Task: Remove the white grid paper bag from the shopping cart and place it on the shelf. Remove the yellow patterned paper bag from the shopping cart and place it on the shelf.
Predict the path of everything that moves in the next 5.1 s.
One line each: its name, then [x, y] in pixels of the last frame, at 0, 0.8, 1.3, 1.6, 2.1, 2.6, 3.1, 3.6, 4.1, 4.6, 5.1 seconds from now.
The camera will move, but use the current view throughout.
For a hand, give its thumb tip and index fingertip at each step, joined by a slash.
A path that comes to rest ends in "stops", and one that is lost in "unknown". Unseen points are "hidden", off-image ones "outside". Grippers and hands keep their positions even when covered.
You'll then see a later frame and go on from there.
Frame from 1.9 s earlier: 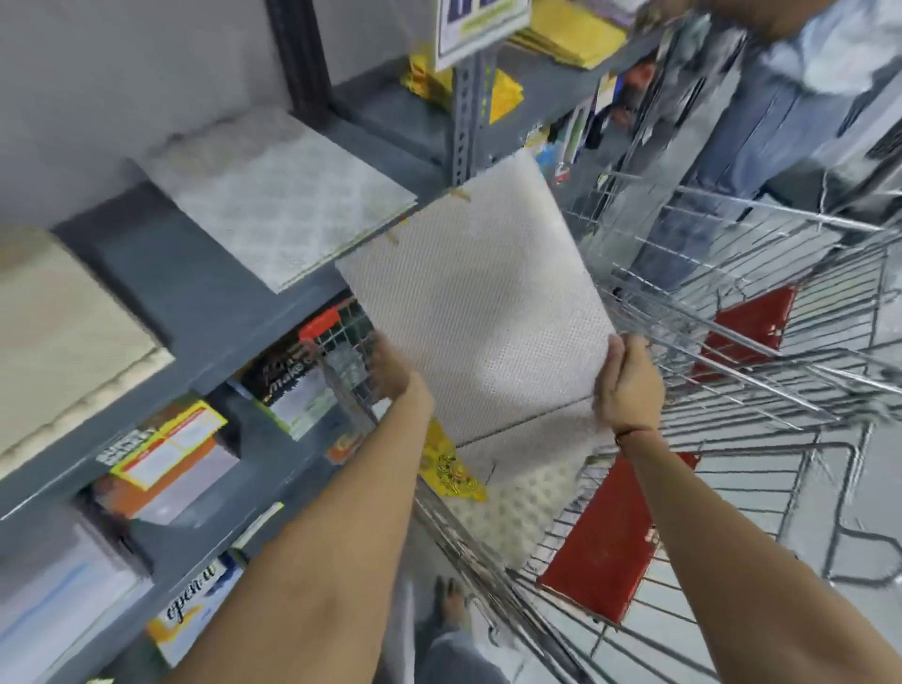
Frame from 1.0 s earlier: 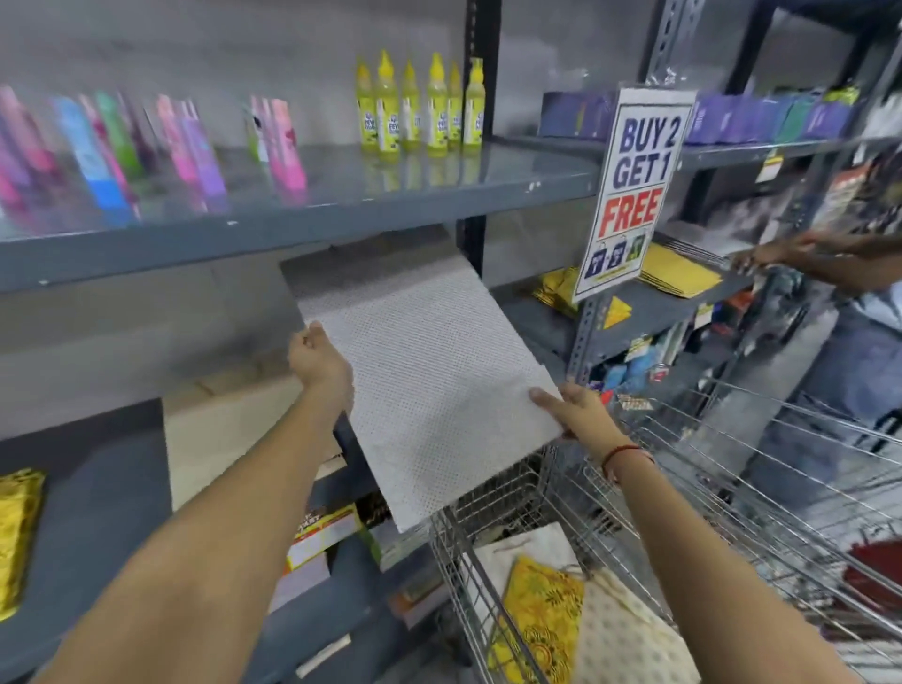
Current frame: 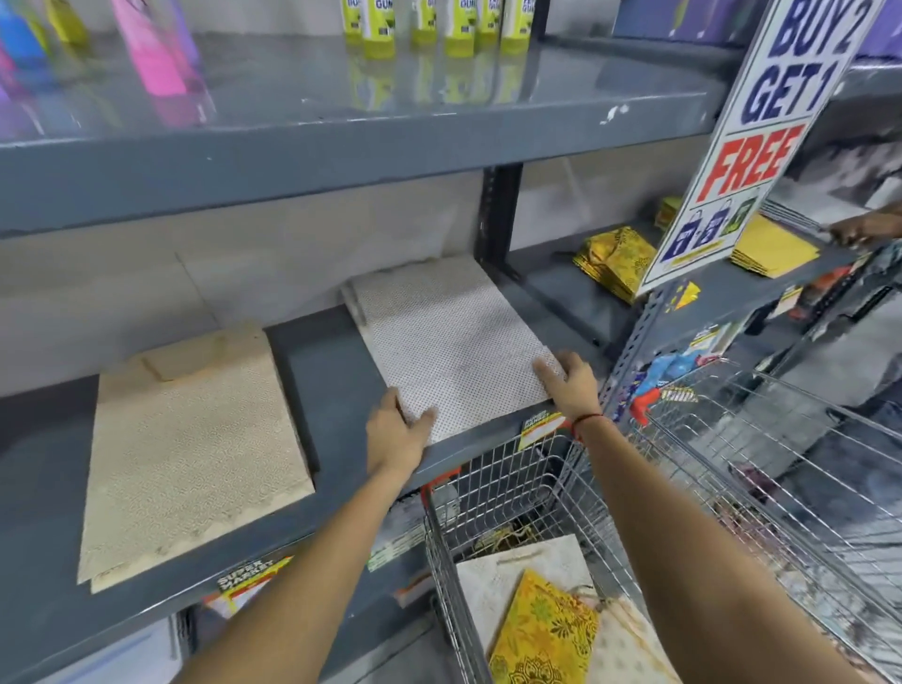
white grid paper bag: [451, 338] [438, 336] [502, 323] stops
yellow patterned paper bag: [544, 635] [544, 635] [544, 635] [552, 650] [558, 630] [607, 485] [414, 381] outside outside outside outside
left hand: [438, 409]/[405, 400] [447, 430]/[420, 423] [560, 557]/[538, 544] [537, 594]/[505, 596] [528, 580]/[505, 591] [546, 484]/[539, 502] [342, 398]/[355, 412] outside outside outside outside
right hand: [533, 363]/[553, 359] [549, 389]/[553, 365] [585, 602]/[596, 598] outside [591, 646]/[595, 654] [645, 516]/[644, 514] [466, 402]/[472, 387] outside/[12, 471] outside outside outside

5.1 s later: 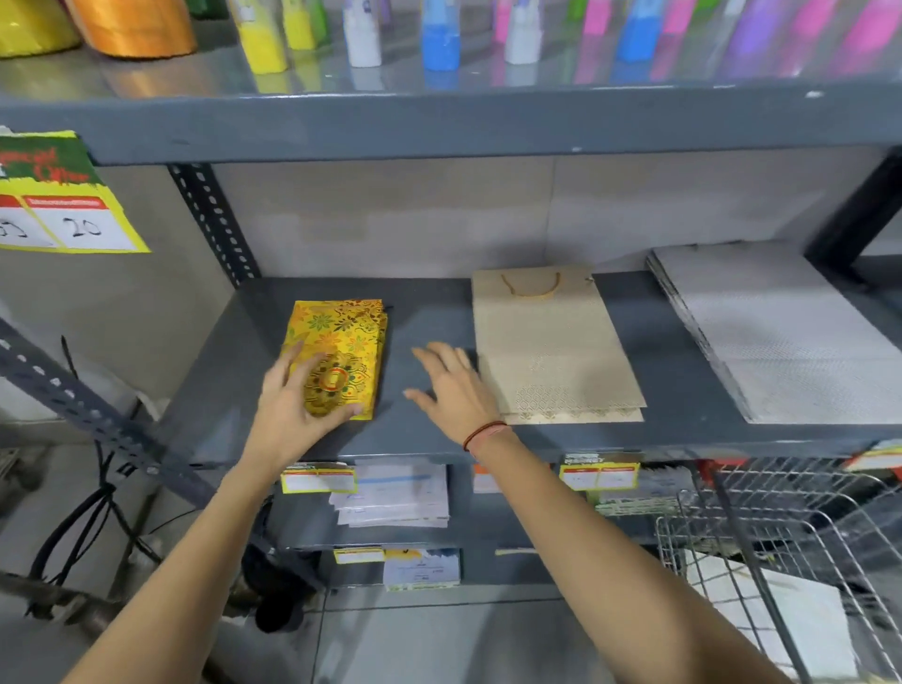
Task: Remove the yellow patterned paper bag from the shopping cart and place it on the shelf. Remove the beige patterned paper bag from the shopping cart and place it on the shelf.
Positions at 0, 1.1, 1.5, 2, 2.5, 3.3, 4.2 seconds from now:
beige patterned paper bag: outside outside outside outside outside [721, 339] [541, 332]
left hand: [365, 407]/[327, 358] outside/[815, 638] outside/[782, 680] [851, 676]/[801, 660] outside/[866, 578] [632, 347]/[614, 359] [537, 403]/[513, 362]
right hand: [409, 385]/[417, 344] outside outside outside outside [846, 379]/[837, 422] [613, 370]/[625, 357]

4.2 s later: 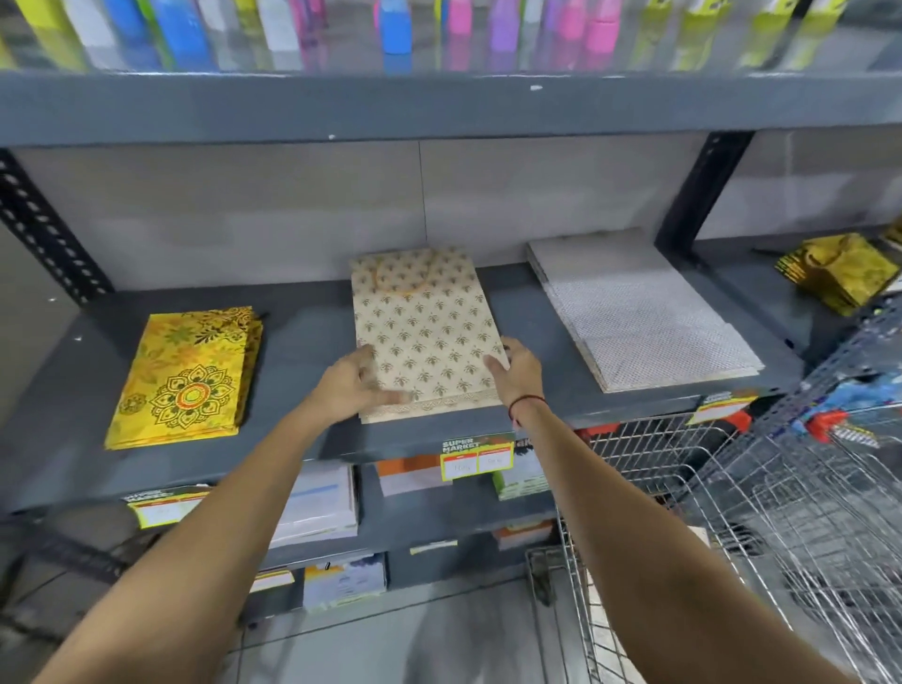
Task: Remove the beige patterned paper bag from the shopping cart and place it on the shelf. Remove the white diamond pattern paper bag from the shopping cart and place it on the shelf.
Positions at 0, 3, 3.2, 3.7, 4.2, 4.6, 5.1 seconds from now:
beige patterned paper bag: [426, 327] hidden [408, 340] stops
white diamond pattern paper bag: [606, 621] [703, 629] [724, 624] [785, 605] [709, 473] [647, 391] [660, 308]
left hand: [409, 397]/[389, 359] [656, 555]/[630, 552] [682, 528]/[657, 522] [788, 468]/[769, 468] [622, 350]/[627, 348] [559, 286]/[570, 300] [615, 348]/[580, 324]
right hand: [486, 357]/[498, 345] [770, 677]/outside [776, 681]/outside [841, 678]/outside [819, 516]/[810, 576] [718, 489]/[729, 478] [755, 354]/[764, 349]

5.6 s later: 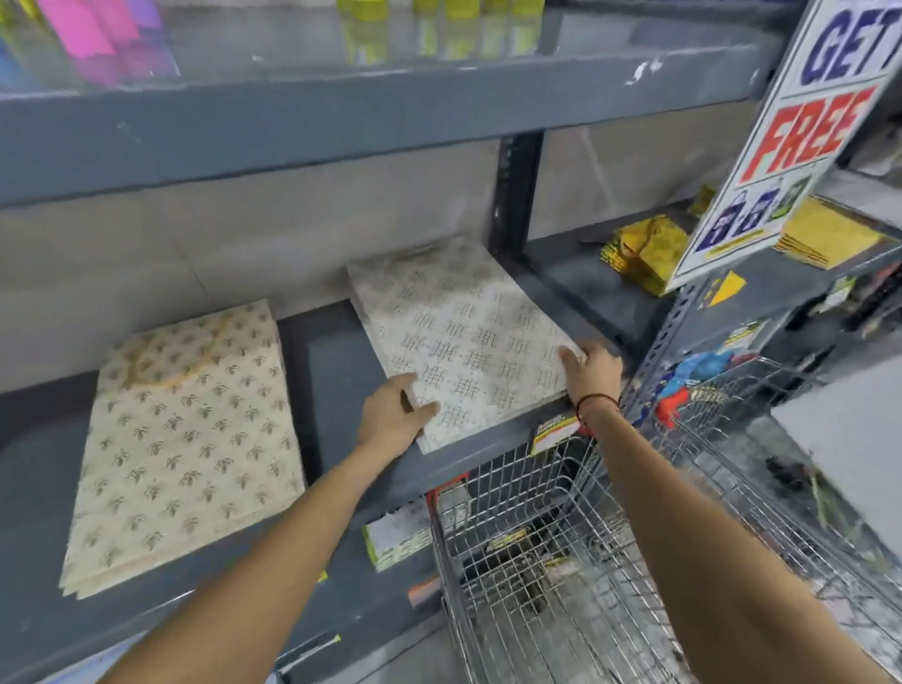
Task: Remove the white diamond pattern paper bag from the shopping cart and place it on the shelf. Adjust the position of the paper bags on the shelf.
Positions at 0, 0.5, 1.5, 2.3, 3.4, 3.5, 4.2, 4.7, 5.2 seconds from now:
beige patterned paper bag: [186, 437] [186, 437] [186, 437] [186, 437] [215, 418] [212, 419] [210, 424] [208, 424] [196, 425]
white diamond pattern paper bag: [462, 338] [449, 337] [462, 331] [467, 326] [492, 311] stops
left hand: [439, 399]/[414, 368] [446, 438]/[419, 405] [441, 441]/[424, 415] [440, 447]/[418, 399] [121, 576]/[97, 547] [119, 576]/[94, 546] [114, 594]/[100, 553] [103, 592]/[98, 545] outside
right hand: [564, 345]/[573, 359] [559, 349]/[577, 348] [573, 389]/[582, 369] [573, 396]/[586, 357] [275, 514]/[292, 454] [274, 516]/[291, 456] [278, 521]/[293, 462] [279, 524]/[292, 467] [16, 560]/[60, 497]

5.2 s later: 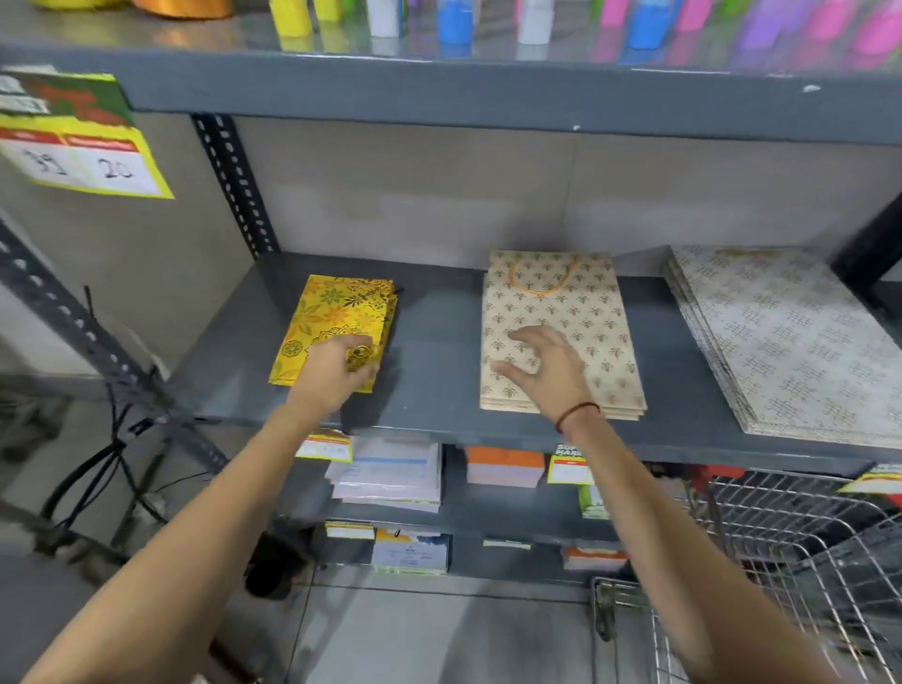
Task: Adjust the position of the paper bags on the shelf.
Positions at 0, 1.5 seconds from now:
left hand: [376, 368]/[368, 343] [280, 388]/[281, 373]
right hand: [491, 363]/[507, 338] [351, 390]/[367, 393]

